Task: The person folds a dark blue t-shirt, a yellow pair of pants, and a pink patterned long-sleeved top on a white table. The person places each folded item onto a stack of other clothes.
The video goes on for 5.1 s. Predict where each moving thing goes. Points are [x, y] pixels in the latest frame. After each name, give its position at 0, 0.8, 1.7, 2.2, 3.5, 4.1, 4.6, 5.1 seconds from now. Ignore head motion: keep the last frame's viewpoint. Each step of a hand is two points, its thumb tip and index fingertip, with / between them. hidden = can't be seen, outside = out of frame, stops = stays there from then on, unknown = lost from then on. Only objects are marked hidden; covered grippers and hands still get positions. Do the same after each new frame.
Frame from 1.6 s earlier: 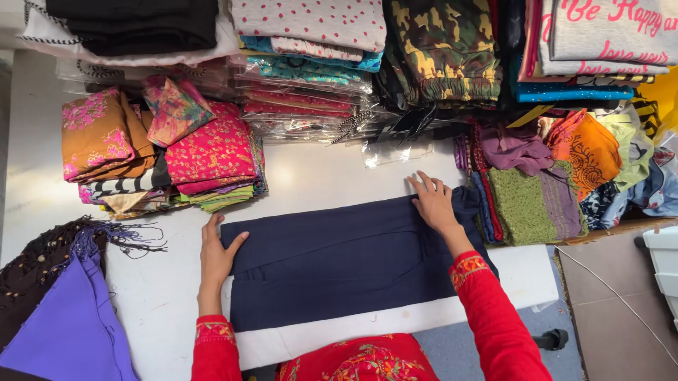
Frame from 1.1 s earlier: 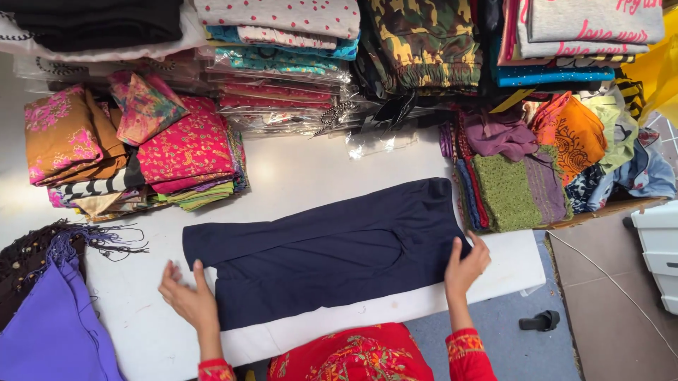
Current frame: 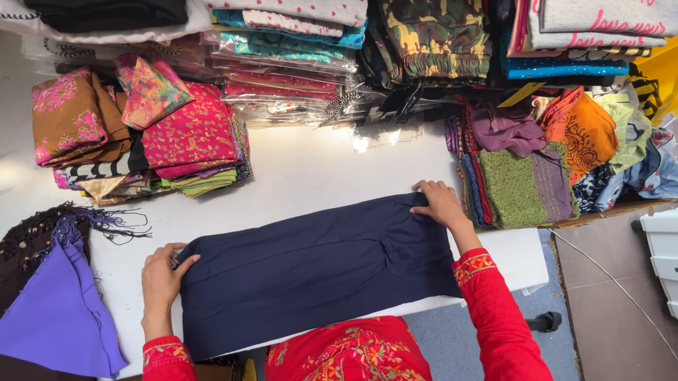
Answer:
dark blue printed t-shirt: [318, 271] [298, 237] [291, 240] [291, 241] [292, 240] [291, 241] stops
left hand: [195, 256]/[182, 245] [137, 268]/[121, 276] [179, 317]/[157, 327] [258, 265]/[243, 254] [378, 226]/[379, 212] [381, 237]/[382, 219] [380, 238]/[392, 224] [374, 232]/[356, 216]
right hand: [413, 210]/[416, 182] [428, 175]/[448, 162] [426, 247]/[448, 225] [417, 174]/[427, 169] [412, 198]/[423, 186] [424, 180]/[428, 177] [426, 157]/[433, 162] [408, 218]/[426, 206]

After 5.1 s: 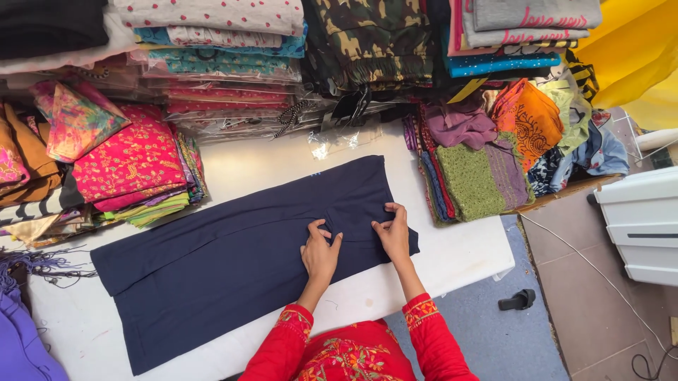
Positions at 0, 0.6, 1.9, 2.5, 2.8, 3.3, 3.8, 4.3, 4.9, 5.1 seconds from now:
dark blue printed t-shirt: [254, 259] [252, 257] [254, 257] [250, 257] [255, 256] [269, 251] stops
left hand: [341, 236]/[323, 222] [335, 231]/[318, 222] [352, 185]/[337, 195] [352, 199]/[349, 184] [351, 238]/[370, 216] [209, 272]/[180, 254] [138, 269]/[137, 263] [145, 288]/[114, 274] [125, 280]/[102, 291] [120, 279]/[103, 292]
right hand: [375, 218]/[391, 204] [371, 228]/[385, 213] [367, 220]/[384, 201] [377, 194]/[390, 176] [383, 214]/[379, 193] [355, 243]/[362, 216] [355, 242]/[354, 225] [334, 241]/[346, 211] stops

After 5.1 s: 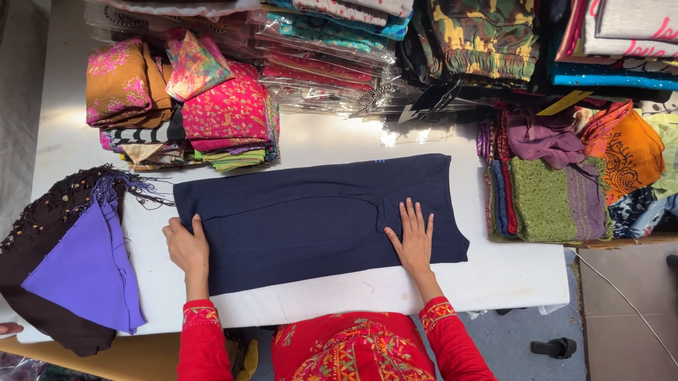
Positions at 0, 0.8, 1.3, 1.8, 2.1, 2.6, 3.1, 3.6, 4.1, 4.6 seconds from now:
dark blue printed t-shirt: [321, 222] [352, 219] [356, 218] [358, 215] [360, 214] [359, 214] [358, 212] [406, 209] stops
left hand: [196, 215]/[181, 223] [297, 217]/[290, 204] [316, 294]/[310, 270] [321, 267]/[318, 261] [346, 284]/[347, 270] [310, 286]/[299, 256] [283, 247]/[248, 237] [375, 269]/[368, 235] [384, 258]/[368, 237] [380, 249]/[362, 228]
right hand: [386, 228]/[403, 202] [345, 216]/[342, 207] [309, 193]/[318, 174] [303, 166]/[313, 162] [304, 177]/[312, 152] [293, 209]/[304, 179] [289, 222]/[299, 193] [408, 190]/[412, 177] [453, 191]/[471, 174] [443, 216]/[467, 205]

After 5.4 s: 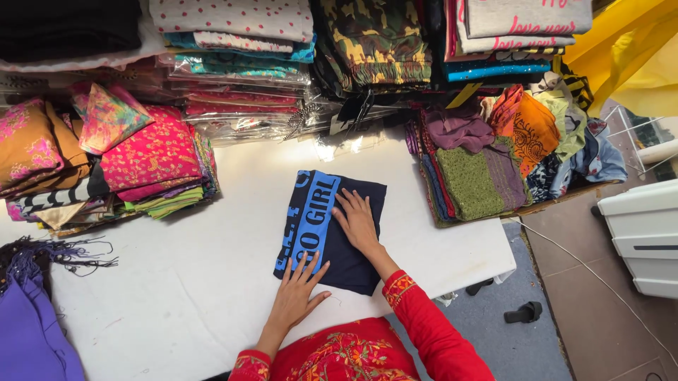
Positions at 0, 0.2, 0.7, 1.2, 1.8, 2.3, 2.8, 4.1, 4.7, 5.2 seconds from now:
dark blue printed t-shirt: [333, 231] [331, 232] [330, 230] [337, 231] [326, 203] [319, 227] [323, 227] [314, 226] [317, 226] [319, 252]
left hand: [331, 294]/[329, 262] [323, 281]/[315, 252] [298, 268]/[283, 247] [299, 252]/[288, 257] [286, 262]/[301, 245] [317, 261]/[304, 235] [356, 283]/[353, 251] [353, 226]/[347, 201] [285, 262]/[254, 253] [274, 265]/[285, 261]
right hand: [333, 210]/[339, 191] [316, 176]/[320, 166] [296, 183]/[302, 162] [332, 195]/[329, 184] [385, 218]/[382, 208] [349, 225]/[354, 204] [350, 175]/[354, 167] [368, 236]/[382, 213] [363, 214]/[379, 205] [362, 230]/[361, 230]

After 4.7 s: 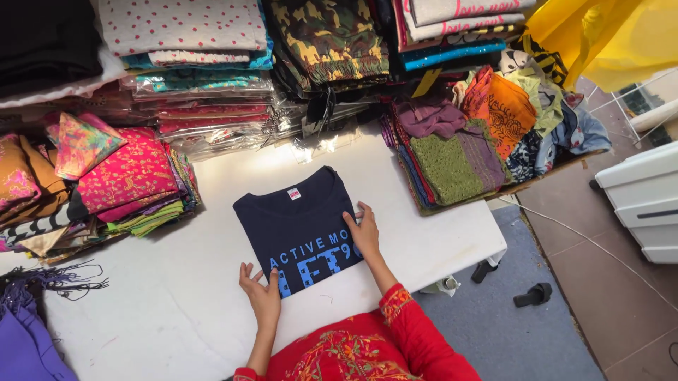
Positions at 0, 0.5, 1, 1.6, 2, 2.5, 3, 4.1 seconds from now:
dark blue printed t-shirt: [301, 231] [305, 255] [309, 263] [420, 186] outside outside outside outside
left hand: [272, 270]/[241, 263] [260, 273]/[272, 268] [266, 274]/[265, 266] [373, 200]/[355, 176] outside outside outside [321, 280]/[318, 270]
right hand: [345, 213]/[361, 202] [344, 228]/[345, 229] [354, 243]/[355, 229] [486, 172]/[488, 149] outside outside outside [350, 254]/[345, 241]

